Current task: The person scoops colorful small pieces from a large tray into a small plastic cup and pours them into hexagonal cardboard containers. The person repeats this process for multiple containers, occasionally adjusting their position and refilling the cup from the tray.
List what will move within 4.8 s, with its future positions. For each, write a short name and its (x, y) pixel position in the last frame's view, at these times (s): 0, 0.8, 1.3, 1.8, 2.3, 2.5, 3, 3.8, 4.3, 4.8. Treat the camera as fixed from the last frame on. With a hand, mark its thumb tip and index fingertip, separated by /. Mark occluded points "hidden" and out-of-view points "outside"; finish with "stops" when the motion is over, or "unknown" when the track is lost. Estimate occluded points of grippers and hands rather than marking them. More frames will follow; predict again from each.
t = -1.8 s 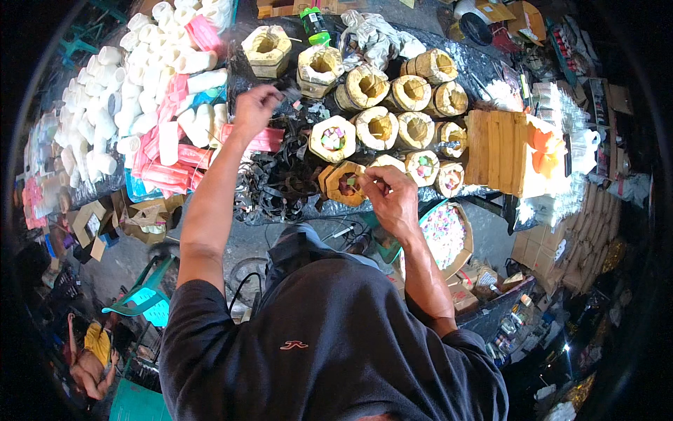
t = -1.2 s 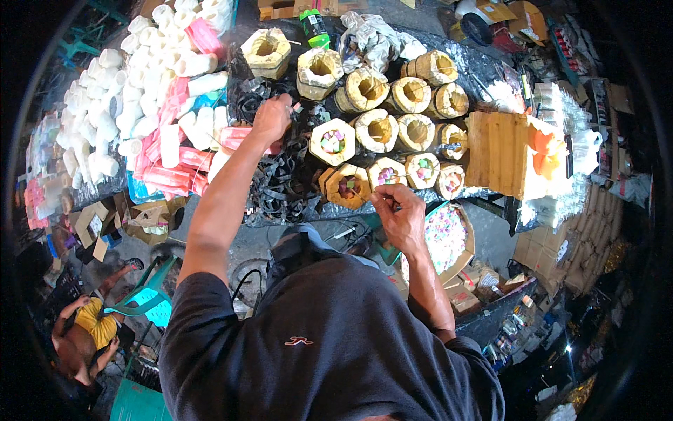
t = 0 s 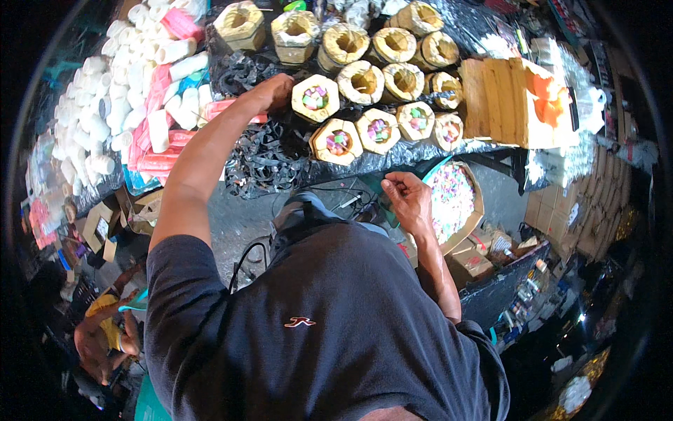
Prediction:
clear plastic cup: hidden (455, 222) (433, 208) (474, 210) (432, 211) (440, 215) (459, 201) (450, 213) (446, 216) (437, 210)
left hand: (295, 102)/(293, 103) (361, 205)/(367, 194) (408, 239)/(412, 223) (406, 196)/(391, 183) (406, 187)/(400, 186) (424, 198)/(416, 195) (417, 180)/(403, 179) (434, 222)/(437, 195) (421, 217)/(429, 194) (408, 210)/(416, 188)
right hand: (386, 185)/(388, 178) (390, 190)/(370, 197) (427, 206)/(434, 214) (472, 203)/(481, 214) (423, 199)/(429, 203) (442, 209)/(439, 206) (455, 195)/(462, 202) (435, 202)/(425, 195) (430, 201)/(441, 201) (441, 213)/(441, 205)

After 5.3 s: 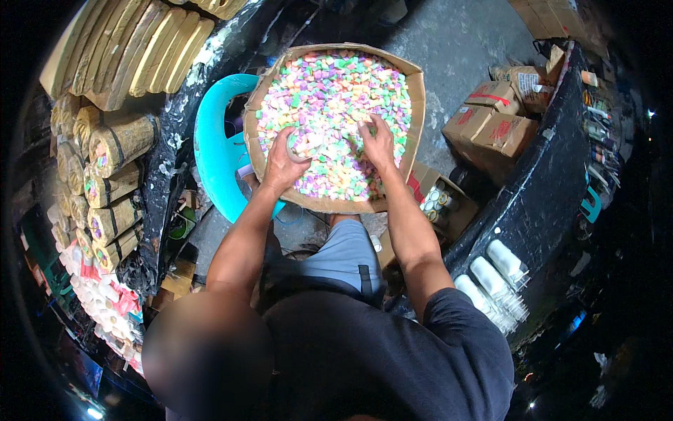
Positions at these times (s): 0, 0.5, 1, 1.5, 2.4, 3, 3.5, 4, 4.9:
clear plastic cup: (303, 144) (302, 147) (315, 140) (329, 133) (359, 183) (127, 194) (56, 197) (79, 187) (77, 175)
left hand: (312, 158)/(292, 129) (291, 169)/(285, 136) (322, 156)/(308, 121) (342, 163)/(324, 114) (356, 230)/(345, 170) (90, 208)/(86, 200) (84, 201)/(85, 192) (87, 198)/(84, 184) (87, 191)/(87, 183)
right hand: (356, 125)/(366, 114) (321, 115)/(307, 117) (319, 129)/(315, 120) (367, 153)/(372, 110) (340, 220)/(350, 151) (138, 226)/(107, 152) (69, 218)/(49, 181) (86, 193)/(73, 183) (84, 186)/(73, 185)

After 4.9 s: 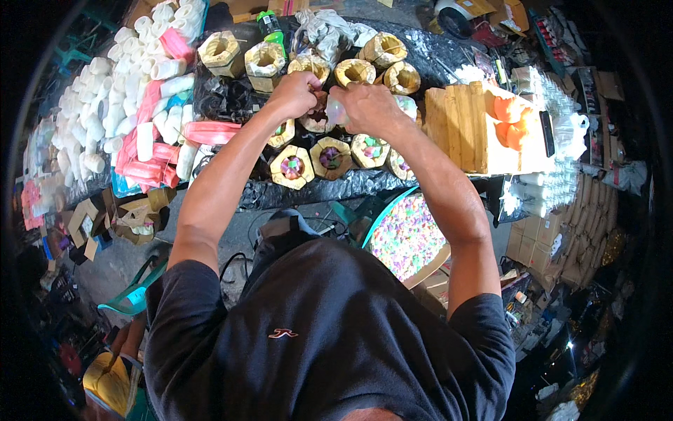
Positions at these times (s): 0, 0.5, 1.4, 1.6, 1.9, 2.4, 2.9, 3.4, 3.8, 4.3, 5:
clear plastic cup: (363, 111) (362, 107) (363, 106) (364, 108) (365, 107) (366, 106) (367, 107) (369, 112) (364, 113) (365, 116) (388, 183)
left hand: (316, 101)/(317, 93) (308, 97)/(314, 88) (312, 93)/(317, 90) (313, 95)/(318, 92) (312, 96)/(318, 90) (314, 99)/(319, 93) (311, 100)/(321, 96) (315, 95)/(320, 92) (320, 91)/(323, 88) (304, 95)/(314, 80) (312, 120)/(308, 103)
right hand: (350, 119)/(341, 96) (350, 117)/(339, 93) (353, 112)/(340, 91) (353, 111)/(344, 93) (355, 117)/(344, 92) (354, 112)/(341, 91) (353, 114)/(342, 90) (351, 113)/(344, 96) (352, 118)/(343, 97) (367, 139)/(372, 98) (377, 194)/(393, 170)

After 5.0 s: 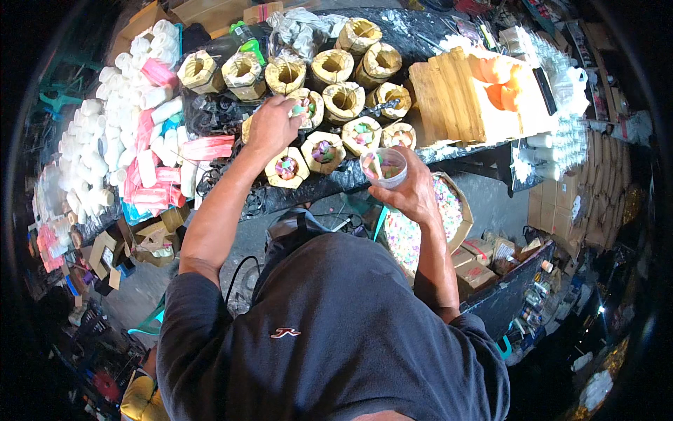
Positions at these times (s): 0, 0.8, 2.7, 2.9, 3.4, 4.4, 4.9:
clear plastic cup: (384, 167) (386, 180) (237, 111) stops
left hand: (300, 119)/(294, 103) (372, 211)/(377, 151) (252, 117)/(230, 100) (254, 119)/(233, 100) (254, 115)/(234, 96) (256, 121)/(238, 102) (256, 118)/(239, 99)
right hand: (373, 180)/(388, 154) (384, 188)/(403, 153) (320, 111)/(314, 108) (326, 106)/(323, 100) (318, 102)/(301, 96) (322, 105)/(317, 101) (317, 110)/(316, 111)

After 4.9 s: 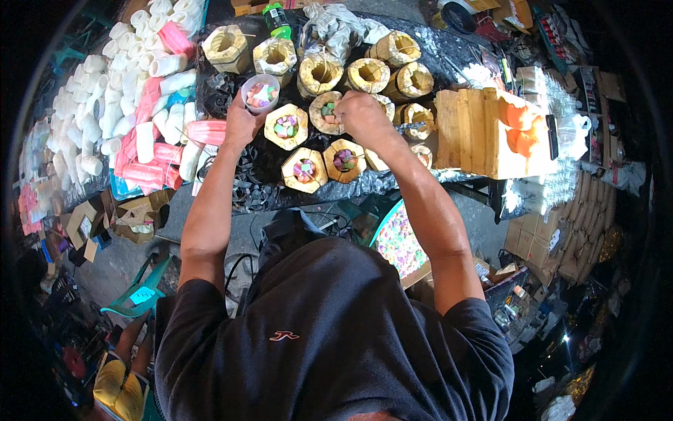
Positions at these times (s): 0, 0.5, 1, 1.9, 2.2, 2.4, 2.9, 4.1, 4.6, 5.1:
clear plastic cup: (260, 94) (258, 93) (225, 99) (460, 119) (434, 134) (416, 128) (401, 115) (408, 113) (425, 127) (439, 212)
thin wooden wick stick: hidden hidden hidden (378, 112) (376, 110) (375, 110) (375, 94) (382, 96) (381, 99) (375, 99)
left hand: (275, 108)/(260, 84) (270, 106)/(254, 83) (244, 114)/(226, 87) (318, 114)/(324, 97) (366, 104)/(366, 97) (366, 101)/(363, 100) (364, 97)/(370, 90) (375, 104)/(376, 90) (376, 103)/(374, 94) (366, 102)/(365, 95)
right hand: (344, 115)/(342, 115) (345, 94)/(340, 85) (338, 117)/(331, 109) (431, 135)/(462, 107) (430, 157)/(452, 124) (423, 146)/(433, 119) (419, 122)/(414, 101) (416, 134)/(414, 100) (423, 154)/(438, 122) (422, 211)/(452, 201)

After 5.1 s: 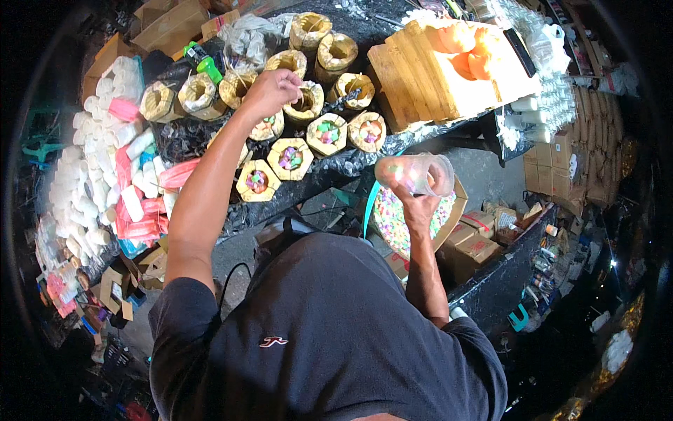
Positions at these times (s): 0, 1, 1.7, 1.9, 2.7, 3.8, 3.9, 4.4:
clear plastic cup: (414, 175) (332, 88) (327, 91) (329, 89) (328, 88) (329, 85) (331, 85) (344, 91)
left hand: (299, 93)/(297, 87) (300, 91)/(306, 80) (299, 89)/(306, 74) stops
right hand: (395, 180)/(426, 159) (356, 90)/(328, 69) (358, 99)/(328, 71) (360, 99)/(329, 69) (360, 98)/(327, 67) (357, 92)/(327, 69) (359, 94)/(327, 67) (363, 112)/(352, 71)

